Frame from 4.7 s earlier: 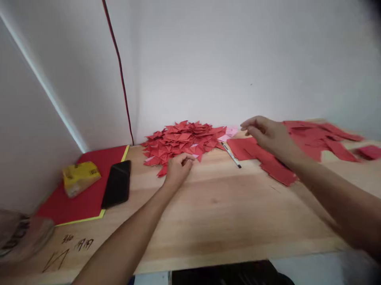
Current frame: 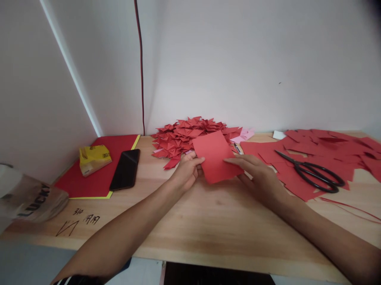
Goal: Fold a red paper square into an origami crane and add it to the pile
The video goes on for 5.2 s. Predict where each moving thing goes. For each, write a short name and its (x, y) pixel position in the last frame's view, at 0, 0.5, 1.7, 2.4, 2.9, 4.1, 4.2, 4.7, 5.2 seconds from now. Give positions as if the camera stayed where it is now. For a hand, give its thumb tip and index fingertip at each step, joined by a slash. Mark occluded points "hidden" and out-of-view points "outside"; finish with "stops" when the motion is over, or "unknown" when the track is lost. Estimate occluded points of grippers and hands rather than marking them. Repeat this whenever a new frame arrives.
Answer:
red paper sheet: (217, 157) (216, 157) (209, 174) (209, 180) (210, 181) (209, 180) (210, 180) (208, 177) (213, 178)
left hand: (206, 159)/(208, 152) (202, 154)/(205, 150) (194, 189)/(197, 185) (202, 201)/(208, 202) (207, 198)/(207, 205) (204, 198)/(222, 188) (203, 198)/(222, 189) stops
right hand: (239, 169)/(226, 162) (241, 164)/(231, 157) (229, 173)/(230, 176) (227, 174)/(231, 177) (225, 174)/(231, 177) (226, 174)/(230, 177) (227, 174)/(231, 177) (230, 183)/(221, 180) (231, 194)/(226, 185)

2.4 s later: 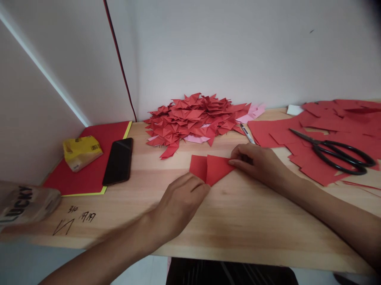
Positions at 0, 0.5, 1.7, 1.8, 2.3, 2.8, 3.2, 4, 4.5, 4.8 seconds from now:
red paper sheet: (211, 169) (212, 170) (211, 168) (212, 168) (210, 165) (216, 166) (215, 166) (212, 174) stops
left hand: (203, 193)/(211, 193) (209, 189)/(209, 196) (206, 188)/(226, 176) (205, 188)/(226, 177) (205, 192)/(225, 178) (206, 191)/(226, 178) (205, 190)/(225, 178) (193, 213)/(214, 196) (202, 220)/(212, 198) (201, 218)/(211, 200)
right hand: (231, 161)/(236, 163) (230, 161)/(237, 164) (230, 161)/(235, 164) (232, 160)/(236, 164) (236, 171)/(225, 169) (237, 184)/(230, 173) (241, 183)/(236, 170) (236, 189)/(226, 173) (217, 229)/(209, 194) (241, 189)/(241, 165)

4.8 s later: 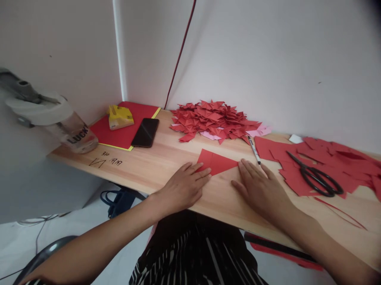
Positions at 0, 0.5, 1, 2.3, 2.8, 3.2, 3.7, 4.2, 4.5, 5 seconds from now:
red paper sheet: (215, 163) (212, 163) (221, 174) (228, 180) (229, 179) (230, 187) (230, 187) (233, 183) (229, 181) (229, 188)
left hand: (200, 187)/(211, 178) (201, 187)/(210, 178) (200, 178)/(206, 168) (217, 191)/(220, 179) (218, 174)/(227, 171) (218, 188)/(231, 183) (199, 181)/(210, 176) (213, 210)/(220, 189) (210, 209)/(215, 190) (201, 215)/(206, 197)
right hand: (235, 179)/(240, 163) (218, 181)/(220, 160) (223, 224)/(226, 195) (213, 238)/(212, 208) (181, 219)/(185, 190) (181, 219)/(185, 194) (212, 242)/(197, 231) (212, 208)/(211, 182) (217, 200)/(218, 178) (245, 190)/(242, 173)

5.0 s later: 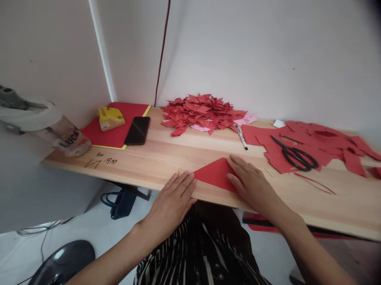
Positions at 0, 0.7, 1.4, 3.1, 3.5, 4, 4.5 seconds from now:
red paper sheet: (218, 173) (223, 190) (225, 197) (221, 160) (230, 149) (232, 147) (208, 119)
black scissors: (294, 155) (291, 152) hidden (262, 133) (254, 138) (255, 136) (242, 143)
left hand: (194, 199)/(198, 184) (208, 191)/(204, 182) (206, 193)/(205, 190) (197, 166)/(209, 156) (213, 155)/(225, 146) (230, 147)/(221, 152) (205, 119)/(201, 126)
right hand: (233, 173)/(230, 159) (295, 157)/(296, 154) unknown

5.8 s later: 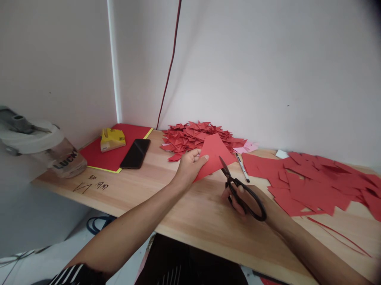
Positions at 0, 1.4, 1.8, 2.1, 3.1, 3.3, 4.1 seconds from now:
red paper sheet: (214, 155) (217, 159) (218, 160) (217, 160) (220, 164) stops
left hand: (212, 156)/(210, 157) (217, 160)/(215, 159) (217, 161)/(215, 159) (217, 161)/(215, 159) (222, 165)/(219, 162) (224, 167)/(221, 163) (225, 167)/(222, 162)

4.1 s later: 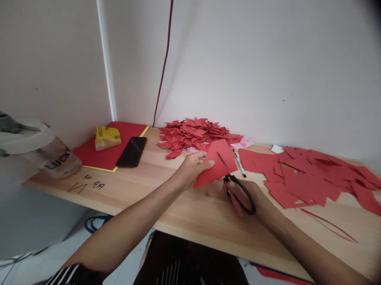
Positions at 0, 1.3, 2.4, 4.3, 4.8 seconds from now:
red paper sheet: (216, 162) (221, 167) (220, 175) (208, 166) (208, 166)
black scissors: (235, 185) (238, 185) (239, 185) (320, 157) (309, 172)
left hand: (221, 162)/(218, 158) (223, 170)/(224, 162) (226, 176)/(227, 172) (214, 161)/(213, 158) (215, 162)/(212, 160)
right hand: (227, 180)/(227, 197) (231, 179)/(228, 197) (232, 181)/(235, 201) (338, 145)/(299, 160) unknown

